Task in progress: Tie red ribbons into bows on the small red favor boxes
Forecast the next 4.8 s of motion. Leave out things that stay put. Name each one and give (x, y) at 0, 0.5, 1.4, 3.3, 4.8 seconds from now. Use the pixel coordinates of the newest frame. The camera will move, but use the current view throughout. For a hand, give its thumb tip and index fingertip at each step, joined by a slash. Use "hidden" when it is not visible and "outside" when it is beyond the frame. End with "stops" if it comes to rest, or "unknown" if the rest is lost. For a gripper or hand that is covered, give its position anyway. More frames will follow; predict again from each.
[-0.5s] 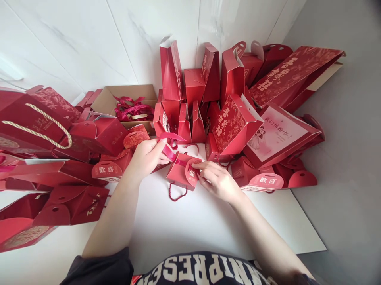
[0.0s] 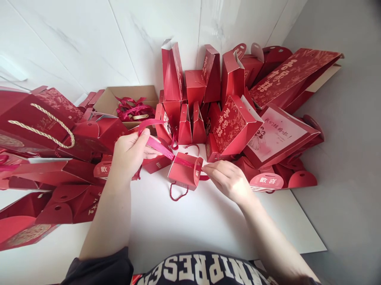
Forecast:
small red favor box with cord handles: (185, 172) (181, 184) (184, 193) (192, 181) (194, 181)
red satin ribbon: (166, 151) (179, 173) (197, 138) (212, 140) (209, 155)
left hand: (152, 130)/(155, 141) (150, 120)/(167, 127) (195, 120)/(211, 136) (191, 173)/(199, 174) (196, 179)/(196, 176)
right hand: (211, 174)/(200, 171) (223, 175)/(220, 174) (199, 118)/(199, 93) (220, 110)/(223, 117) (218, 131)/(220, 133)

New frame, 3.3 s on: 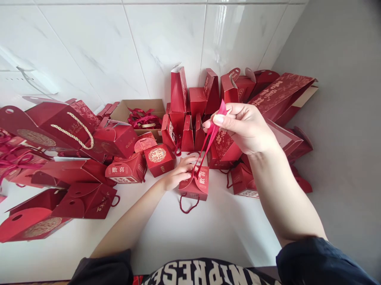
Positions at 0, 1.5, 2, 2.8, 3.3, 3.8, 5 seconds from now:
red satin ribbon: (210, 141) (208, 153) (221, 176) (214, 189) (201, 174) (202, 171) (204, 170)
left hand: (194, 175)/(201, 176) (198, 181)/(198, 179) (198, 180)/(198, 179) (199, 182)/(200, 178) (206, 183)/(199, 173) (206, 182)/(201, 169) (198, 175)/(194, 171)
right hand: (214, 118)/(218, 124) (214, 134)/(216, 137) (249, 157)/(244, 164) (195, 173)/(204, 181) (197, 170)/(202, 180) (198, 159)/(200, 172) (206, 160)/(210, 174)

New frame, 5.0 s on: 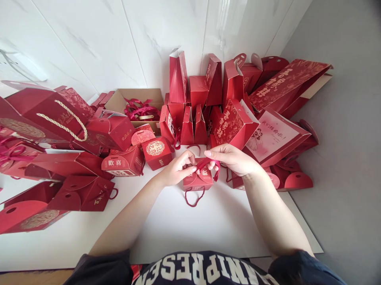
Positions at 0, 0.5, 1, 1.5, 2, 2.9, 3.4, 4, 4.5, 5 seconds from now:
red satin ribbon: (204, 165) (206, 165) (206, 165) (208, 165) (215, 160) (206, 171) (203, 170) (191, 163) (192, 163) (196, 166)
left hand: (197, 169)/(193, 165) (197, 169)/(195, 171) (198, 167)/(201, 169) (204, 169)/(201, 171) (204, 168)/(197, 175) (201, 169)/(199, 174) (205, 172)/(201, 175) (204, 169)/(199, 175) (202, 167)/(198, 174) (200, 166)/(196, 173)
right hand: (206, 154)/(209, 168) (211, 157)/(218, 170) (208, 155)/(215, 168) (205, 150)/(202, 161) (228, 147)/(234, 156) (204, 176)/(207, 169) (200, 163)/(199, 173) (206, 161)/(197, 160) (206, 167)/(209, 169) (203, 170)/(203, 170)

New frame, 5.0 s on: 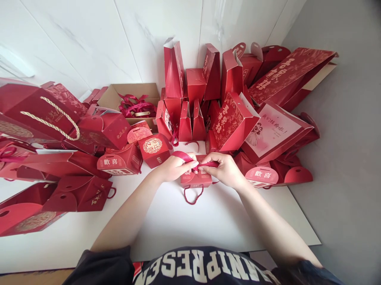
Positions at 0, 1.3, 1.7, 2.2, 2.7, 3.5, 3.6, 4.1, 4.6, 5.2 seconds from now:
red satin ribbon: (194, 163) (189, 163) (196, 175) (198, 171) (193, 173) stops
left hand: (198, 163)/(194, 170) (199, 170)/(192, 168) (196, 172)/(192, 169) (195, 165)/(198, 165) (194, 167)/(195, 170) (195, 169)/(196, 171) stops
right hand: (201, 167)/(201, 167) (200, 187)/(195, 183) (207, 174)/(202, 174) (205, 168)/(201, 167) (200, 168)/(194, 170) (205, 170)/(198, 169) (204, 171)/(197, 168) (202, 171)/(198, 172) (202, 170)/(200, 171) (205, 171)/(202, 168)

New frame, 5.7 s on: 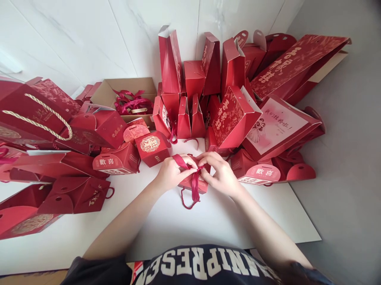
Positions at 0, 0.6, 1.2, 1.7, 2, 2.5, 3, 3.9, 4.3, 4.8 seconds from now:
red satin ribbon: (195, 173) (196, 170) (203, 167) (200, 171) stops
left hand: (195, 168)/(196, 169) (195, 169)/(196, 170) (196, 169)/(196, 170) (196, 169)/(196, 168) (196, 170)/(195, 168) (190, 169)/(191, 166) (187, 169)/(181, 176) (186, 170)/(177, 177) (188, 171)/(171, 179) (186, 171)/(170, 180)
right hand: (205, 169)/(201, 167) (217, 166)/(217, 160) (233, 153)/(231, 147) (206, 175)/(197, 165) (204, 171)/(199, 170) (203, 168)/(204, 173) (203, 168)/(207, 177) (204, 169)/(209, 178) (204, 167)/(208, 179) (206, 166)/(214, 180)

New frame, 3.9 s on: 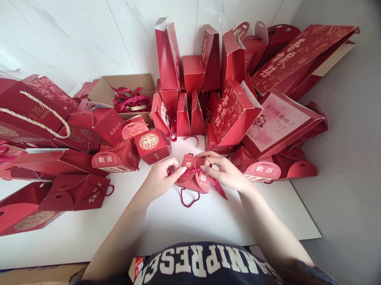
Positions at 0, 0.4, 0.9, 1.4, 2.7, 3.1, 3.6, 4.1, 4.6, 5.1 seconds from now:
left hand: (184, 168)/(176, 175) (186, 168)/(170, 177) (185, 169)/(168, 178) (178, 169)/(165, 178) (182, 161)/(174, 170) (185, 162)/(177, 171) (185, 165)/(179, 173) (183, 164)/(178, 172) (183, 165)/(178, 172) (184, 166)/(177, 175)
right hand: (202, 167)/(207, 175) (202, 165)/(207, 177) (205, 164)/(212, 178) (207, 166)/(211, 178) (203, 166)/(212, 179) (201, 170)/(206, 175) (204, 159)/(206, 163) (207, 156)/(213, 170) (202, 165)/(209, 171) (202, 163)/(211, 168)

